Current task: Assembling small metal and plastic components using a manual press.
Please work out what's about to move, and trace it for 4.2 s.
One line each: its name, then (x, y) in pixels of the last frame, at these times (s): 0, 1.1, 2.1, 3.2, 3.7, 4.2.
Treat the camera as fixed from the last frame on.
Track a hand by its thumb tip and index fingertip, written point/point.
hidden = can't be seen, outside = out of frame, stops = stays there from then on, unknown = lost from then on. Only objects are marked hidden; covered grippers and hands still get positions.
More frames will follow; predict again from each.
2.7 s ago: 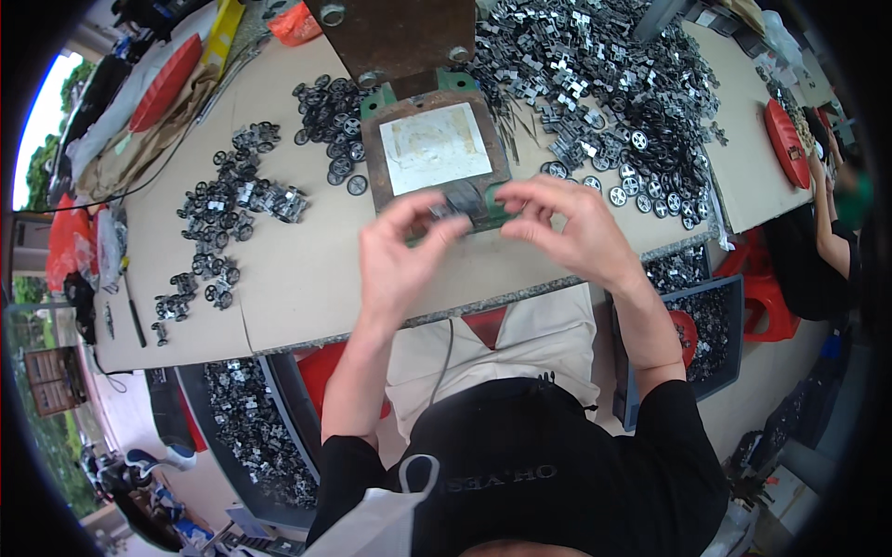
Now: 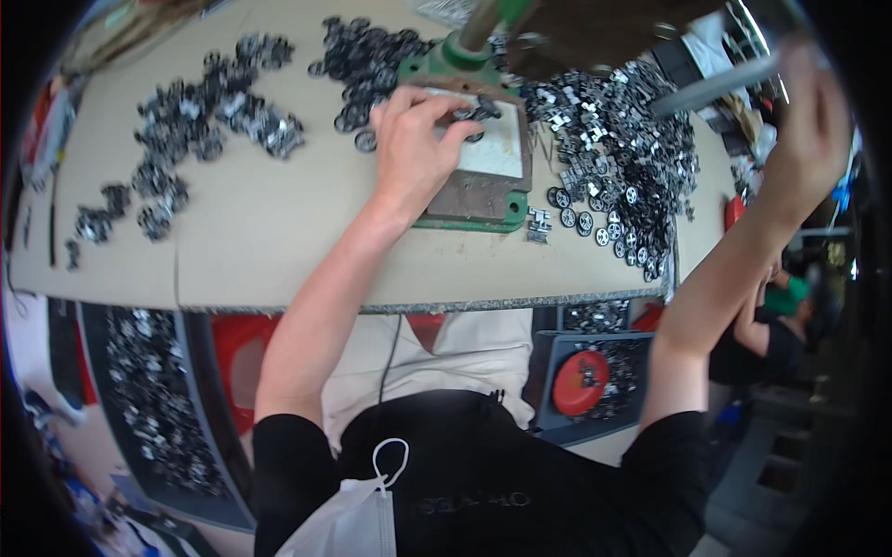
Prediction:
metal toy car chassis with wheels: (474, 116) (476, 115) (509, 281) (472, 255) (440, 268) (446, 268)
small black plastic wheel: hidden (525, 110) (535, 246) hidden hidden hidden
left hand: (469, 125)/(457, 108) (485, 119)/(477, 102) (512, 288)/(515, 282) (468, 258)/(481, 244) (434, 268)/(443, 249) (440, 265)/(448, 251)

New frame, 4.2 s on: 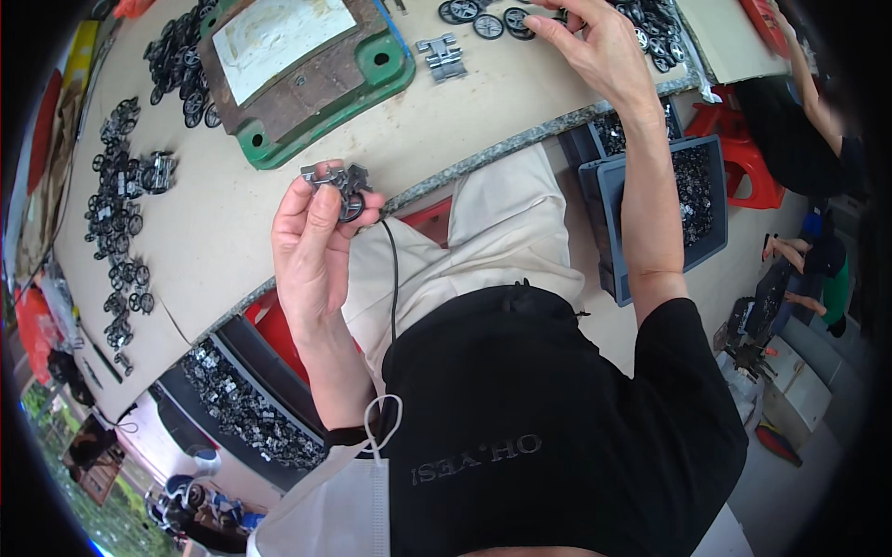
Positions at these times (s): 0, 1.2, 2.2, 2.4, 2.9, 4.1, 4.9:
metal toy car chassis with wheels: (339, 188) (420, 195) (431, 192) (432, 191) (433, 192) (433, 189) (426, 183)
small black plastic wheel: (519, 21) (461, 146) (469, 178) (473, 185) (471, 180) (469, 173) (453, 169)
left hand: (322, 193)/(335, 165) (418, 197)/(422, 175) (445, 203)/(446, 187) (446, 202)/(444, 187) (449, 204)/(447, 189) (446, 200)/(443, 184) (441, 194)/(437, 176)
right hand: (538, 18)/(542, 6) (477, 166)/(442, 130) (490, 209)/(448, 165) (492, 210)/(450, 168) (490, 204)/(451, 162) (483, 198)/(448, 157) (476, 184)/(445, 151)

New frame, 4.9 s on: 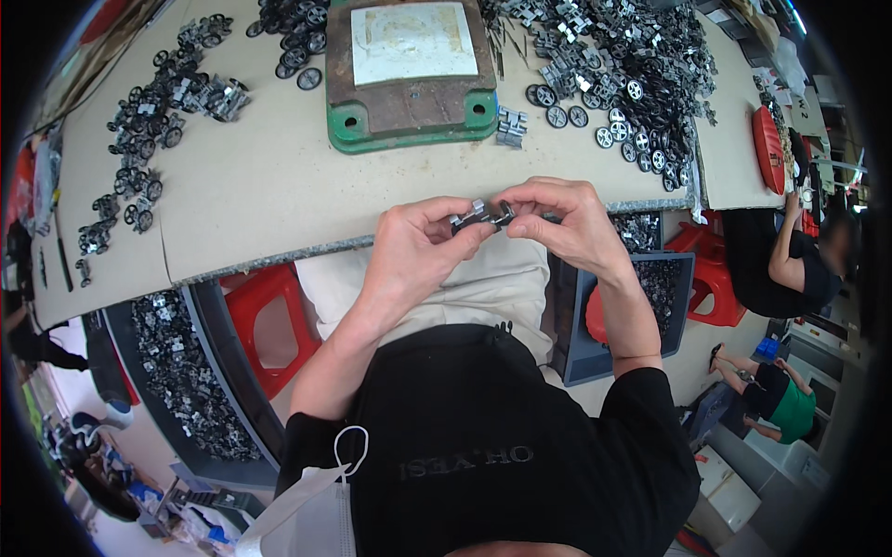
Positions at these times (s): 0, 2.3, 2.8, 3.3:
metal toy car chassis with wheels: (475, 217) (407, 30) (390, 22) (151, 135)
small black plastic wheel: (505, 213) (415, 18) (395, 7) hidden
left hand: (486, 230)/(484, 215) (415, 36)/(396, 23) (393, 30)/(377, 14) (174, 114)/(144, 113)

